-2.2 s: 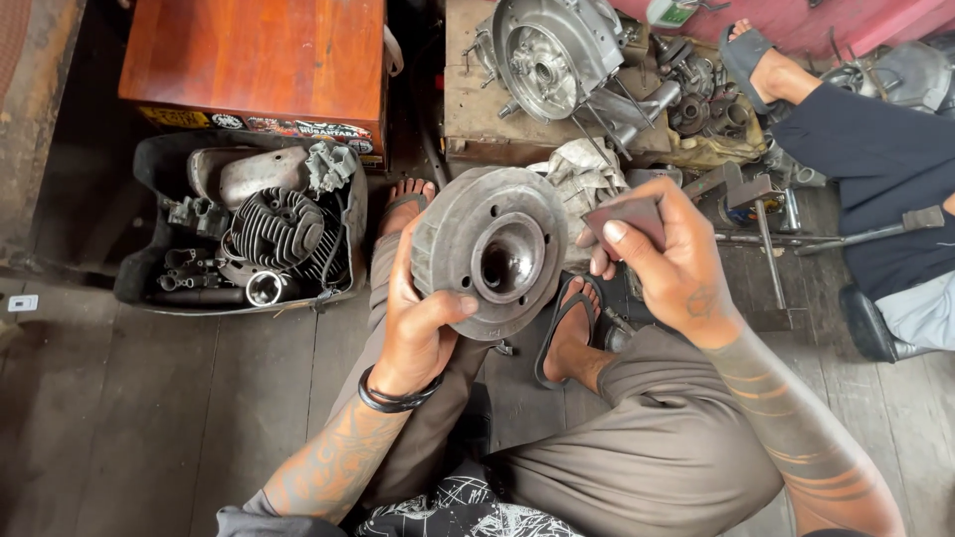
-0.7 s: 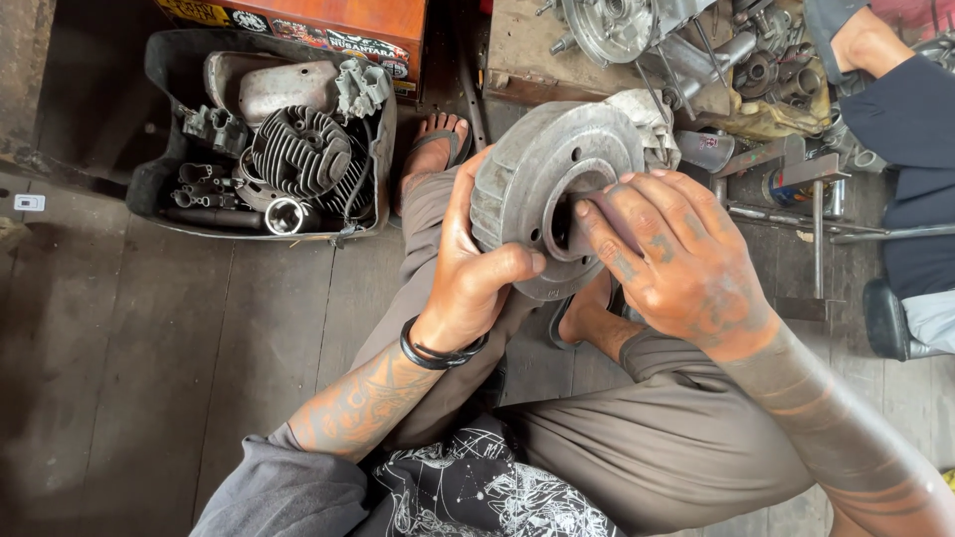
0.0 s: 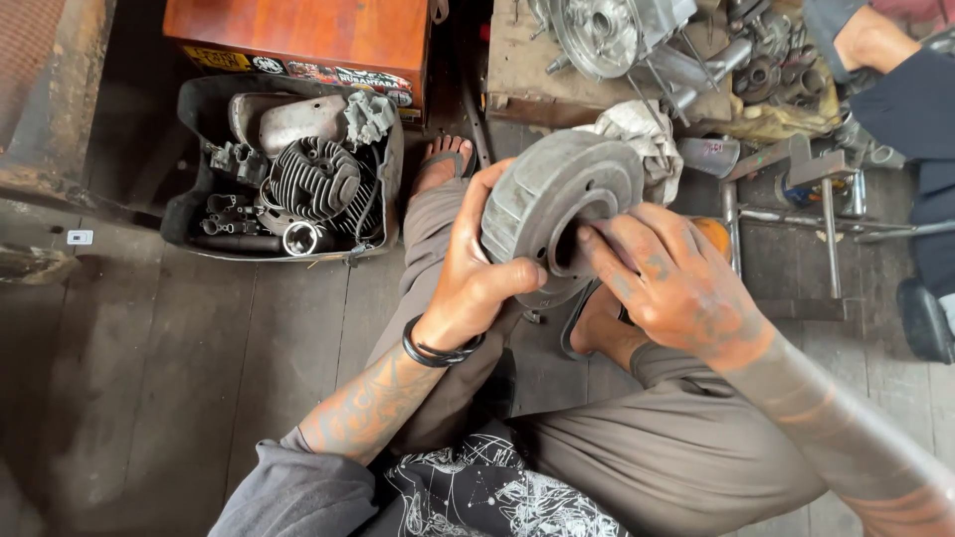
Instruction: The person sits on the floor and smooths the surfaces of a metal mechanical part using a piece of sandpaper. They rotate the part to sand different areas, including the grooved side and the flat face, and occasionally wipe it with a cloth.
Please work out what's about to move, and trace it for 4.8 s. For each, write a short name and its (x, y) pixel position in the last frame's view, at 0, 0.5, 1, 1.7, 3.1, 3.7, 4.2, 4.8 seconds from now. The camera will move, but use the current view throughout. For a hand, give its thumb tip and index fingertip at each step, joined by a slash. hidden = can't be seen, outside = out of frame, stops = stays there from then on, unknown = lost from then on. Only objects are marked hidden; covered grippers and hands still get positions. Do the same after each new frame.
round finned metal flywheel: (561, 213) (563, 199) (563, 205) (561, 206) (546, 215) (543, 215) (543, 219) (545, 222)
reddish-brown piece of sandpaper: (579, 243) (585, 220) (582, 230) (594, 239) (765, 171) (753, 165) stops
left hand: (534, 276)/(524, 168) (535, 248)/(527, 158) (537, 260)/(526, 160) (538, 260)/(529, 160) (503, 270)/(514, 159) (498, 270)/(509, 160) (511, 265)/(505, 160) (514, 266)/(504, 164)
right hand: (611, 260)/(582, 220) (616, 234)/(593, 203) (624, 254)/(589, 218) (616, 252)/(577, 228) (778, 180)/(756, 159) (771, 175)/(743, 148) (754, 167)/(758, 149) (757, 150)/(754, 134)

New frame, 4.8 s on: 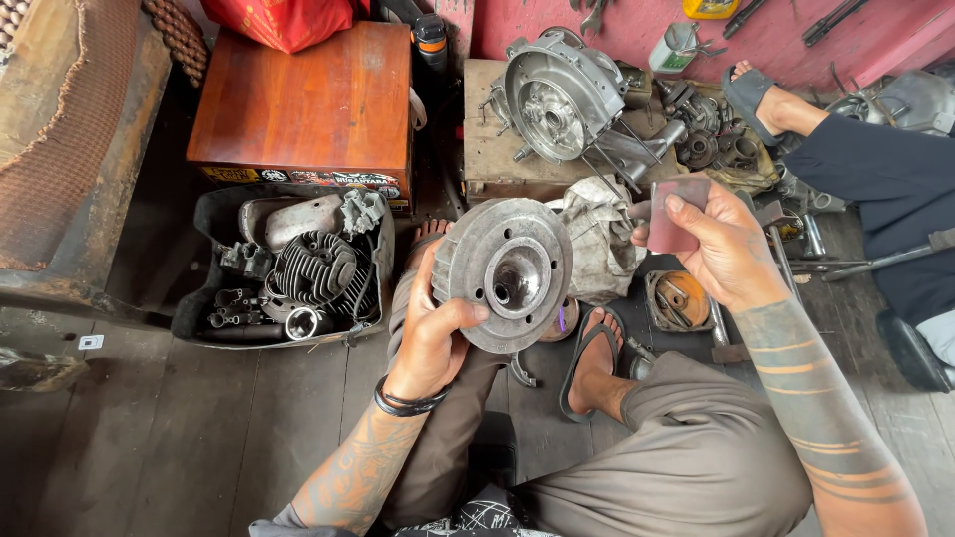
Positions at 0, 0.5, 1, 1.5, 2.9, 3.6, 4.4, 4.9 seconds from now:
right hand: (674, 202)/(670, 190) (663, 218)/(654, 206) (659, 222)/(658, 212) (658, 215)/(663, 205) (673, 207)/(658, 194) (668, 204)/(657, 186) stops

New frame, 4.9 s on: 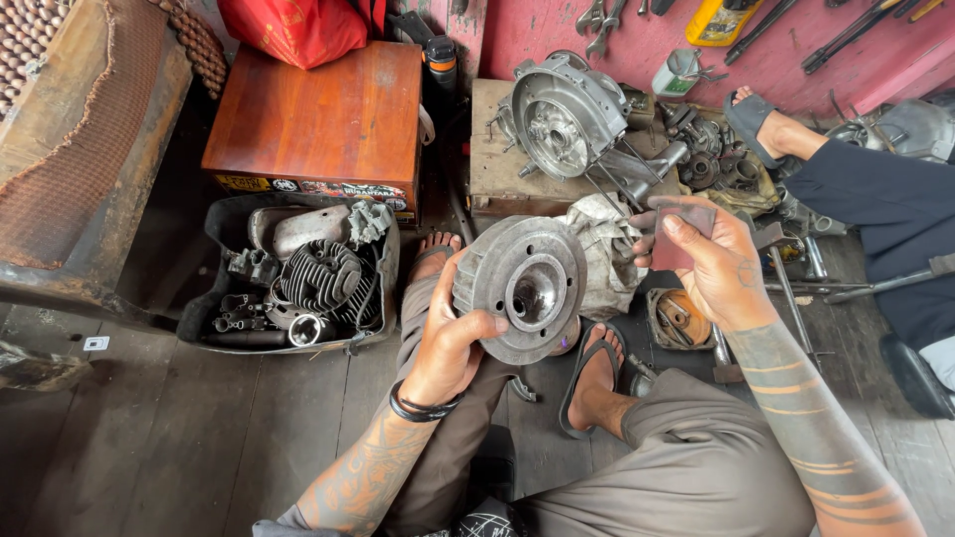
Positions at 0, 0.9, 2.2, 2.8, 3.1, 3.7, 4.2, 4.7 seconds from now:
reddish-brown piece of sandpaper: (682, 237) (684, 234) (542, 312) (551, 323) (537, 311) (542, 307) (551, 320) (551, 316)
right hand: (670, 220)/(657, 198) (676, 227)/(659, 202) (554, 304)/(539, 298) (560, 333)/(548, 328) (554, 313)/(538, 309) (558, 304)/(539, 297) (553, 330)/(541, 316) (558, 327)/(539, 319)

